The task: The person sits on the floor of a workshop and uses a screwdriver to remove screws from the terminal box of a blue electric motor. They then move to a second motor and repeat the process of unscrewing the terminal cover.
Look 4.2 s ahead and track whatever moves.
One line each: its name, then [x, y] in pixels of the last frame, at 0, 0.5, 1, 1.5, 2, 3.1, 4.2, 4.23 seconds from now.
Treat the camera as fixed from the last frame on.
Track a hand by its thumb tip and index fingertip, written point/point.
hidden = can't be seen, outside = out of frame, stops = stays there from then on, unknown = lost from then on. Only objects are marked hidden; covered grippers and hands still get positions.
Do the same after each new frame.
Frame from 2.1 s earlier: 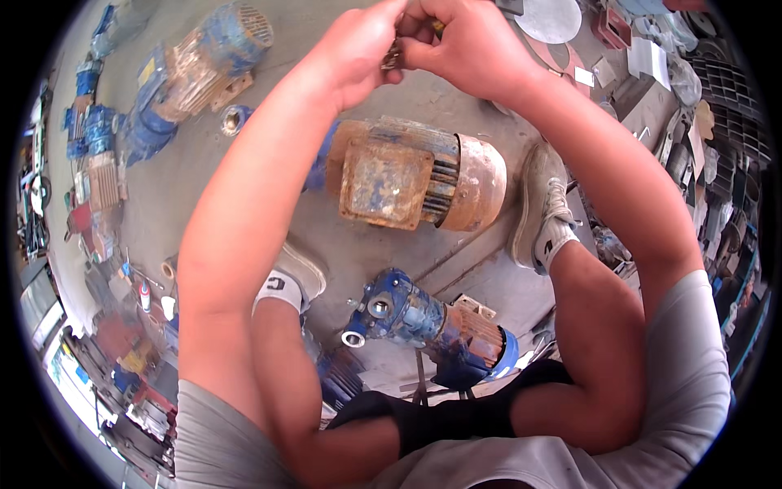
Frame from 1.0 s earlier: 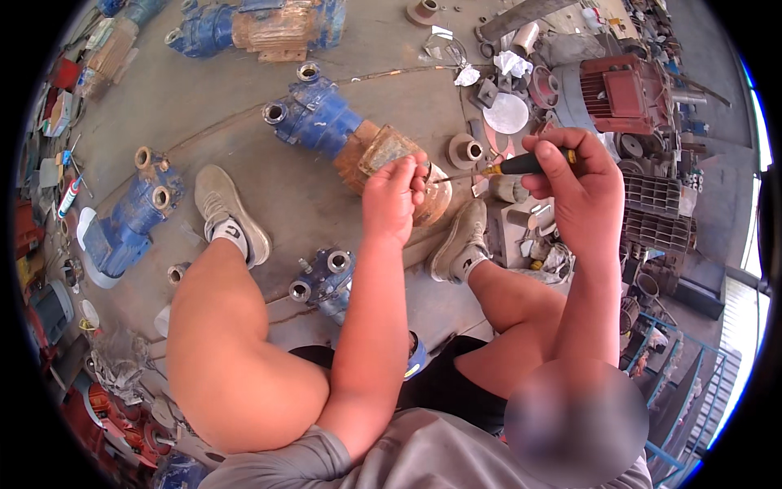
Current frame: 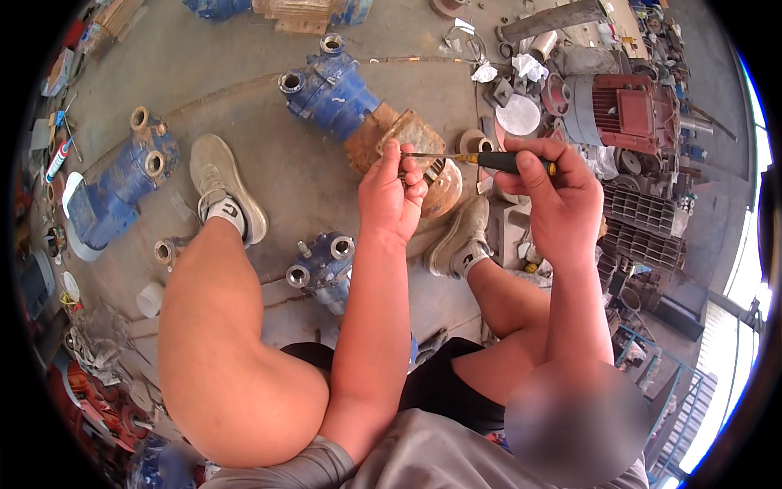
black and yellow screwdriver: [481, 159] [467, 184] [437, 166] [429, 163] [414, 157] [429, 145] [414, 144] [416, 143]
left hand: [390, 141]/[405, 149] [387, 162]/[403, 169] [382, 152]/[393, 146] [390, 146]/[399, 144] [402, 151]/[413, 150] [412, 135]/[426, 131] stops
right hand: [525, 156]/[519, 148] [493, 183]/[492, 173] [459, 171]/[462, 162] [445, 171]/[450, 159] [434, 164]/[435, 148] [457, 149]/[460, 133] [438, 150]/[441, 129] [443, 151]/[446, 130]

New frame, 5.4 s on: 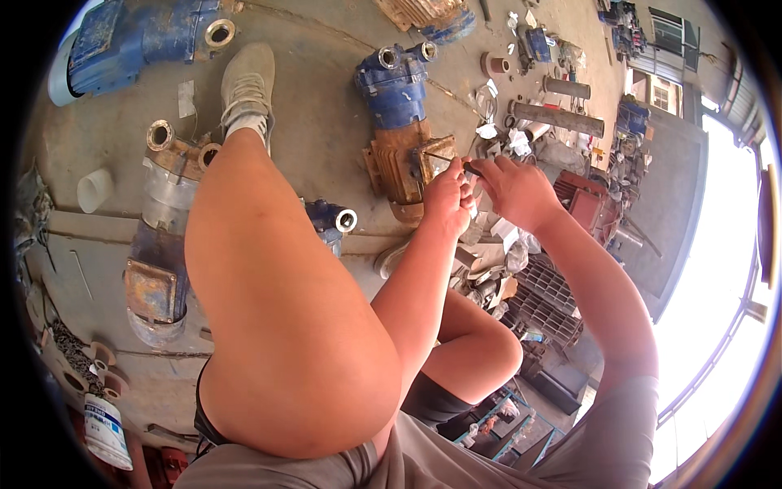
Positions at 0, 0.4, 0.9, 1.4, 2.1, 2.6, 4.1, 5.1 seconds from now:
black and yellow screwdriver: [466, 166] [467, 167] [466, 173] [457, 167] [454, 291] [444, 347] [518, 239] [511, 229]
left hand: [455, 157]/[468, 161] [456, 157]/[468, 161] [454, 159]/[465, 164] [446, 184]/[457, 187] [467, 225]/[473, 228] [463, 233]/[465, 236] [459, 192]/[463, 201] [449, 177]/[458, 185]
right hand: [490, 182]/[483, 166] [483, 175]/[491, 165] [486, 172]/[494, 168] [469, 173]/[480, 173] [479, 224]/[476, 228] [525, 242]/[514, 239] [532, 247]/[527, 242] [526, 236]/[522, 234]

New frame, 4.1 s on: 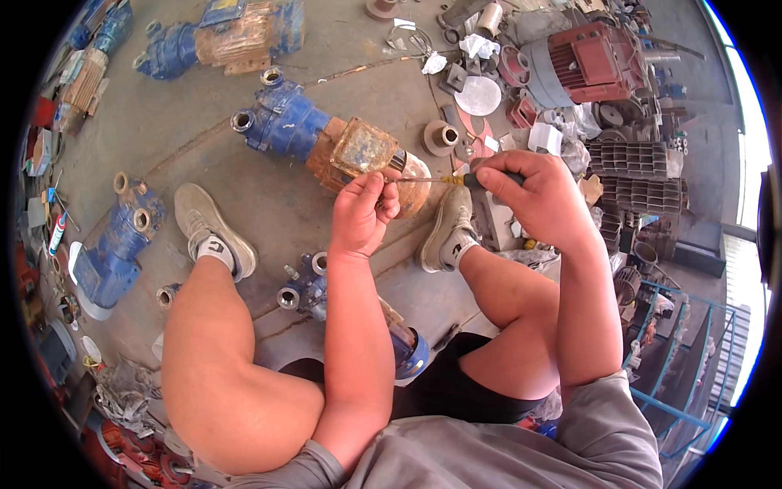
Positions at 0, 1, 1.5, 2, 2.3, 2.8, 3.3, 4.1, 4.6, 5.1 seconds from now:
black and yellow screwdriver: [464, 180] [450, 172] [445, 147] [424, 104] [431, 106] [444, 128] [444, 141] [435, 134] [426, 129] [428, 129]
handful of small screws: hidden [383, 189] [387, 171] [370, 145] [379, 146] [411, 150] [420, 167] [423, 166] hidden hidden
left hand: [376, 174]/[394, 175] [364, 164]/[381, 162] [361, 144]/[376, 142] [348, 117]/[365, 120] [356, 118]/[373, 116] [386, 128]/[399, 120] [403, 146]/[409, 139] [407, 145]/[416, 137] [422, 132]/[435, 126] [420, 132]/[431, 129]
right hand: [487, 177]/[487, 171] [470, 169]/[475, 165] [460, 138]/[468, 139] [438, 97]/[448, 102] [447, 95]/[455, 102] [455, 130]/[461, 127] [455, 144]/[459, 141] [448, 137]/[445, 123] [443, 122]/[447, 114] [462, 133]/[462, 124]

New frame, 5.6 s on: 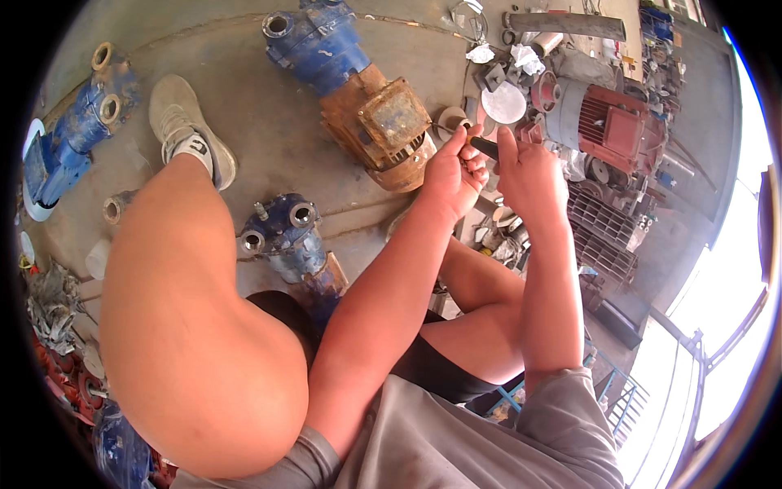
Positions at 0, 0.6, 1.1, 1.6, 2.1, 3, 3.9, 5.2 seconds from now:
black and yellow screwdriver: [473, 141] [472, 135] [473, 141] [478, 144] [472, 142] [471, 133] [472, 140] [408, 132]
left hand: [464, 128]/[474, 132] [463, 121]/[478, 124] [464, 130]/[481, 130] [466, 132]/[480, 135] [463, 129]/[478, 136] [465, 149]/[476, 153] [464, 159]/[472, 165] [481, 153]/[496, 152]
right hand: [498, 152]/[507, 146] [497, 145]/[507, 135] [498, 163]/[507, 143] [502, 148]/[505, 145] [495, 150]/[503, 138] [493, 142]/[508, 135] [492, 145]/[496, 142] [416, 135]/[428, 137]

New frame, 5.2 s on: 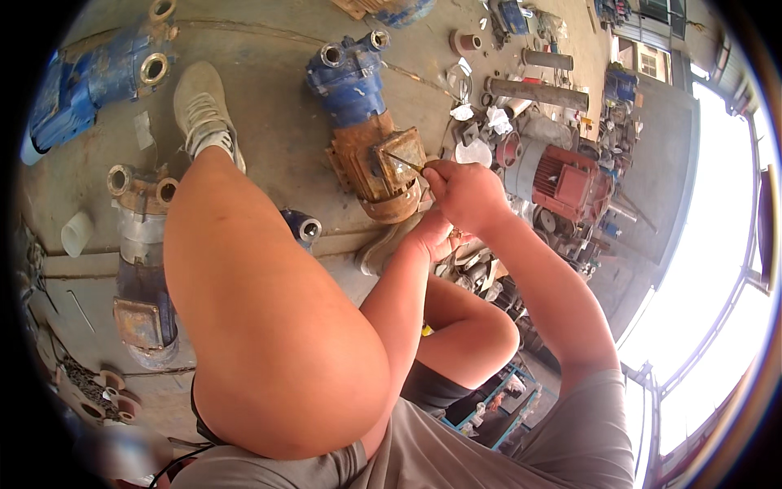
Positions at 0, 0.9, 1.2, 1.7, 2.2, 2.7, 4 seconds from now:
black and yellow screwdriver: [424, 171] [420, 169] [418, 164] [422, 163] [422, 164] [420, 168] [480, 207]
left hand: [471, 194]/[479, 195] [444, 209]/[445, 207] [446, 212]/[449, 213] [448, 204]/[449, 209] [455, 205]/[451, 211] [455, 191]/[447, 196] [422, 160]/[425, 173]
right hand: [433, 174]/[436, 177] [435, 179]/[435, 181] [436, 178]/[438, 164] [429, 169]/[446, 163] [436, 181]/[441, 178] [437, 180]/[440, 179] [500, 213]/[490, 208]

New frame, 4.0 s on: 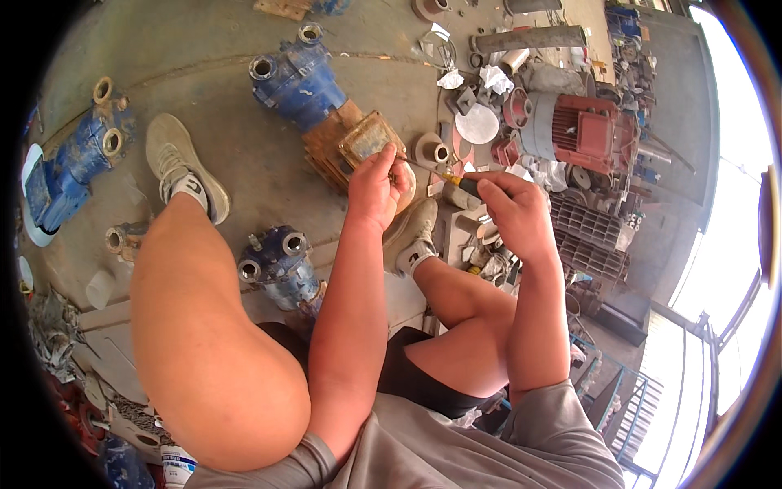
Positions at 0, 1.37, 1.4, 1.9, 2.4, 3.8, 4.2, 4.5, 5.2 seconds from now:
black and yellow screwdriver: [461, 183] [427, 137] [427, 136] [424, 127] [423, 115] [414, 115] [418, 116] [420, 123] [421, 114]
left hand: [388, 144]/[397, 158] [389, 117]/[395, 115] [388, 116]/[395, 116] [394, 118]/[404, 116] [416, 113]/[427, 111] [410, 114]/[423, 108] [414, 110]/[424, 117] [403, 112]/[420, 107] [409, 110]/[425, 108]
right hand: [484, 187]/[475, 182] [439, 148]/[438, 132] [438, 147]/[437, 131] [438, 132]/[441, 116] [444, 109]/[453, 105] [447, 128]/[425, 111] [448, 132]/[440, 114] [436, 143]/[439, 132] [450, 126]/[442, 114]

